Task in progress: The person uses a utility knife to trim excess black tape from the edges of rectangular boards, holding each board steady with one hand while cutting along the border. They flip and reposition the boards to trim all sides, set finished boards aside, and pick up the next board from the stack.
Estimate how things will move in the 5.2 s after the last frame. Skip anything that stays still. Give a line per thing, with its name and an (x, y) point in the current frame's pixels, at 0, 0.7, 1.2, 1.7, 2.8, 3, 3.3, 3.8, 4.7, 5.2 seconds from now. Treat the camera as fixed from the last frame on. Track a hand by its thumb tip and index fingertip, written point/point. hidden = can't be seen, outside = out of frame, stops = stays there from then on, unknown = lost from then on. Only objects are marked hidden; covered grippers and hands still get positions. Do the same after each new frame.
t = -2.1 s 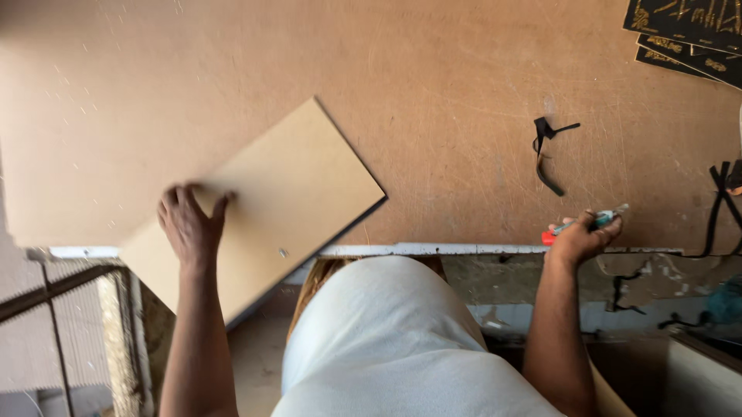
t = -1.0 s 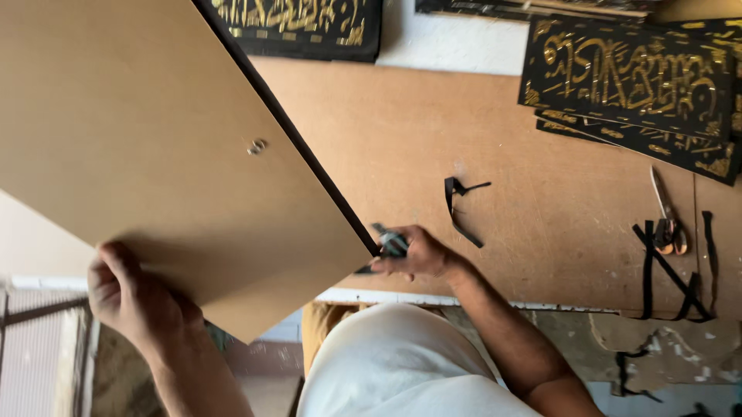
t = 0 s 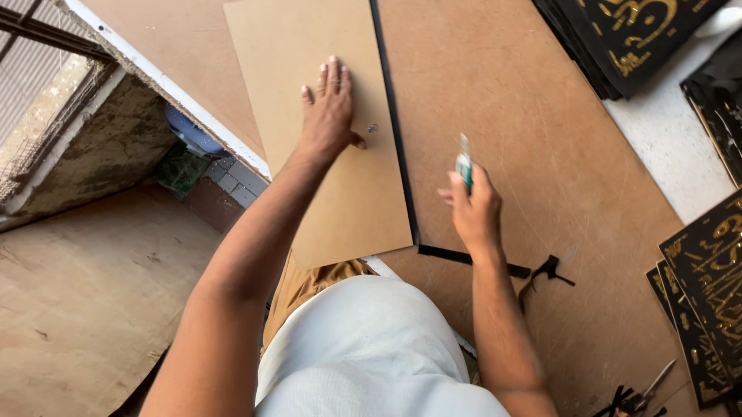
tan board with black and gold calligraphy face: (325, 127) (318, 118) (322, 121) (326, 132) (325, 135) (330, 156) (360, 161) (686, 370) (709, 286) (709, 286)
tan calligraphy board with black border: (643, 29) (643, 29) (643, 29) (643, 29) (643, 29) (643, 29) (643, 29) (643, 29) (643, 29) outside
teal and red utility knife: (465, 171) (374, 4) (376, 16) (403, 157) (464, 264) (538, 332) outside outside (603, 322) (551, 298)
long black tape strip: (413, 226) (413, 226) (413, 226) (413, 226) (417, 197) (462, 230) (590, 392) stops
twisted black tape scrap: (543, 272) (543, 272) (543, 272) (543, 272) (543, 272) (541, 307) outside hidden hidden hidden
left hand: (362, 150)/(343, 67) (352, 116)/(356, 55) (359, 120)/(356, 52) (360, 152)/(356, 52) (302, 202)/(291, 202) (304, 204)/(306, 202) (366, 152)/(358, 144) (595, 353)/(626, 357) (595, 179)/(619, 147) (611, 94)/(661, 34)
right hand: (457, 174)/(458, 164) (367, 2)/outside (372, 17)/outside (398, 156)/(399, 130) (465, 270)/(474, 267) (531, 334)/(537, 337) outside outside/(625, 398) (606, 310)/(598, 306) (559, 286)/(562, 292)

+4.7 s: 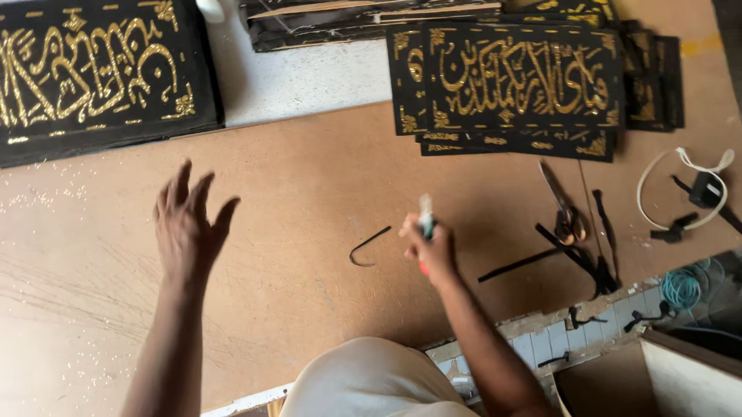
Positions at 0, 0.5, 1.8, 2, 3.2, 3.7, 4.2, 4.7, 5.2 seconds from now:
tan calligraphy board with black border: (93, 72) (58, 110) outside (88, 359) (49, 404) (54, 402) (60, 397) (87, 384) outside
teal and red utility knife: (425, 228) (374, 262) (376, 254) (379, 251) (168, 282) (171, 291) (249, 405) (294, 329) (313, 310)
short black tape strip: hidden hidden outside outside outside outside outside (97, 320) (168, 288)
long black tape offcut: hidden hidden outside outside outside outside outside outside (213, 400)
wide black tape offcut: hidden hidden (226, 206) (209, 266) outside outside outside outside outside
long black tape edging: hidden hidden outside (31, 314) (33, 342) (33, 342) (33, 342) (53, 326) (69, 374)
left hand: (236, 200)/(208, 174) (205, 125)/(155, 77) outside outside (163, 361)/(125, 291) (168, 359)/(129, 290) (171, 361)/(135, 289) (56, 357)/(5, 357) outside
right hand: (412, 222)/(413, 220) (369, 247)/(378, 247) (369, 245)/(378, 245) (371, 251)/(381, 245) (163, 288)/(158, 262) (165, 298)/(162, 272) (243, 401)/(237, 376) (280, 334)/(295, 306) (303, 304)/(313, 286)

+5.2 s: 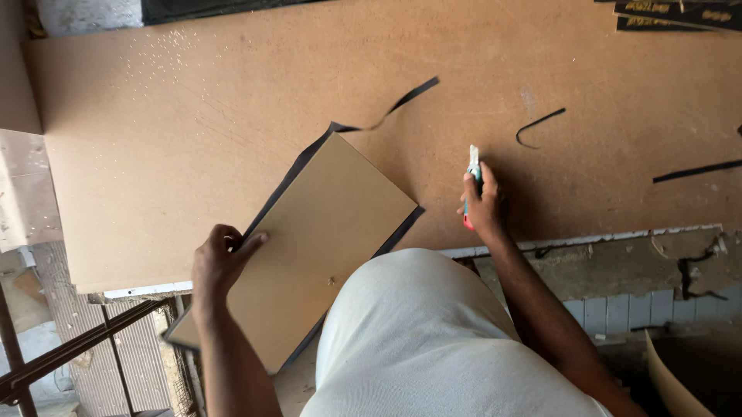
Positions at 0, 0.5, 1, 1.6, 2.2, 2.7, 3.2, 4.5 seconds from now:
tan calligraphy board with black border: (301, 249) (190, 198) (289, 208) (284, 204) (277, 198) (279, 197) (298, 204) (318, 221)
teal and red utility knife: (472, 185) (468, 186) (473, 186) (313, 137) (233, 109) (247, 116) (362, 175) (353, 168)
short black tape strip: (394, 107) (285, 159) (192, 204) stops
long black tape offcut: (388, 241) (321, 164) (335, 158) (333, 144) stops
wide black tape offcut: (180, 341) (329, 337) (394, 255) (391, 246) stops
long black tape edging: (269, 203) (43, 217) (252, 246) (286, 246) stops
left hand: (264, 236)/(239, 234) (157, 283)/(151, 303) (333, 223)/(291, 219) (331, 196)/(277, 159) (304, 206)/(282, 159) (305, 203)/(282, 157) (338, 207)/(280, 158) (376, 217)/(316, 189)
right hand: (466, 176)/(473, 163) (460, 178)/(457, 162) (465, 180)/(462, 164) (312, 142)/(300, 124) (224, 112)/(233, 110) (239, 120)/(222, 103) (357, 179)/(341, 163) (352, 174)/(339, 154)

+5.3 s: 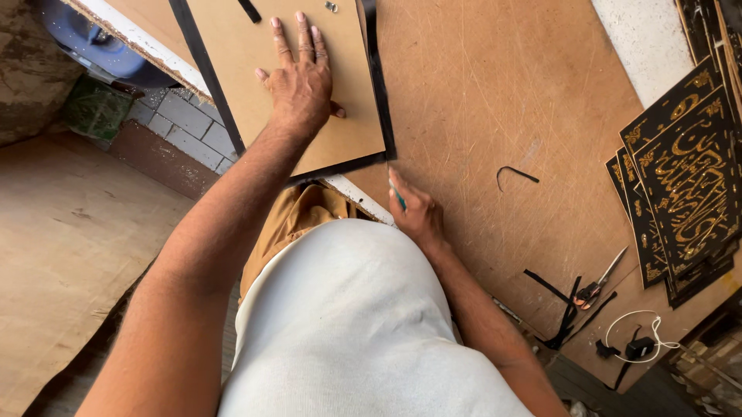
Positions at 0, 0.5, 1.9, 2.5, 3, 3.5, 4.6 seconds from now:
tan calligraphy board with black border: (290, 64) (275, 11) outside outside outside outside (185, 6)
teal and red utility knife: (398, 197) (393, 145) (438, 136) outside (381, 12) (381, 112) (385, 7)
short black tape strip: (248, 9) outside hidden hidden hidden hidden hidden
wide black tape offcut: (336, 169) (336, 173) outside outside stops
long black tape edging: (209, 75) outside (282, 106) stops
left hand: (343, 119)/(316, 26) (287, 103)/(213, 72) (322, 61)/(320, 11) (325, 36)/outside (327, 33)/outside (326, 53)/outside (330, 25)/outside
right hand: (393, 188)/(393, 162) (387, 152)/(400, 149) (438, 133)/(450, 120) outside (374, 12)/outside (373, 108)/(387, 89) (379, 8)/outside

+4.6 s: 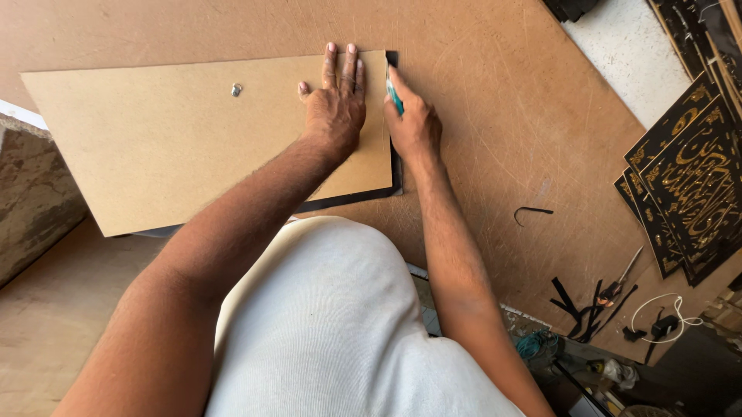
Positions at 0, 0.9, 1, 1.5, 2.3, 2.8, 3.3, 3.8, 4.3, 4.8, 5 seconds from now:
teal and red utility knife: (394, 98) (404, 150) (397, 119) (396, 107) (414, 211) (439, 156) (392, 108) (398, 145) (390, 113) (395, 122) (399, 163)
wide black tape offcut: (395, 162) (395, 162) (395, 162) (395, 162) (395, 162) (395, 162) (395, 162) (395, 162) (395, 162) (395, 162) (396, 185)
left hand: (345, 119)/(358, 62) (346, 153)/(359, 61) (346, 152)/(358, 61) (341, 115)/(360, 60) (343, 150)/(360, 58) stops
right hand: (390, 102)/(396, 69) (397, 156)/(407, 129) (392, 121)/(402, 90) (391, 108)/(395, 75) (404, 210)/(416, 188) (430, 152)/(457, 133) (389, 105)/(397, 70) (397, 137)/(404, 108) (390, 111)/(400, 82) (392, 127)/(397, 98) (394, 159)/(398, 130)

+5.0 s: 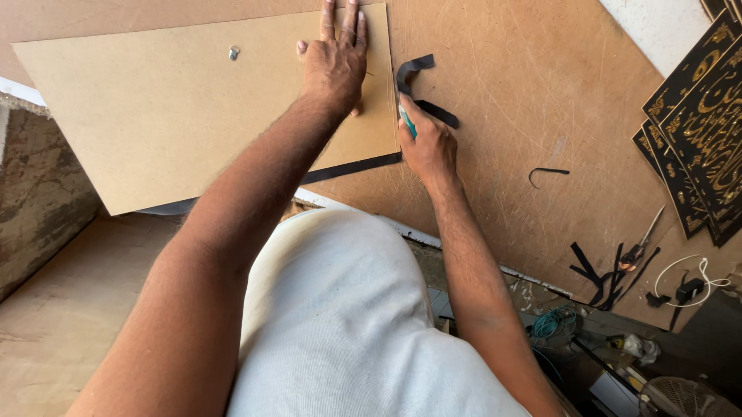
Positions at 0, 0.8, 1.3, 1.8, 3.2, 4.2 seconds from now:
tan calligraphy board with black border: (218, 104) (226, 106) (239, 122) (298, 184) (296, 121) (287, 112)
teal and red utility knife: (407, 122) (521, 286) (507, 314) (588, 248) (404, 87) outside
wide black tape offcut: (412, 87) (556, 284) hidden hidden hidden hidden
long black tape edging: (327, 174) (314, 176) (293, 194) (363, 240) (373, 103) (373, 103)
left hand: (349, 116)/(359, 11) (346, 117)/(360, 16) (230, 76)/(188, 58) (256, 151)/(236, 132) (333, 111)/(307, 43) (327, 116)/(310, 47)
right hand: (401, 118)/(404, 86) (534, 278)/(543, 296) (517, 305)/(529, 318) (585, 238)/(602, 236) (400, 98)/(403, 68) outside

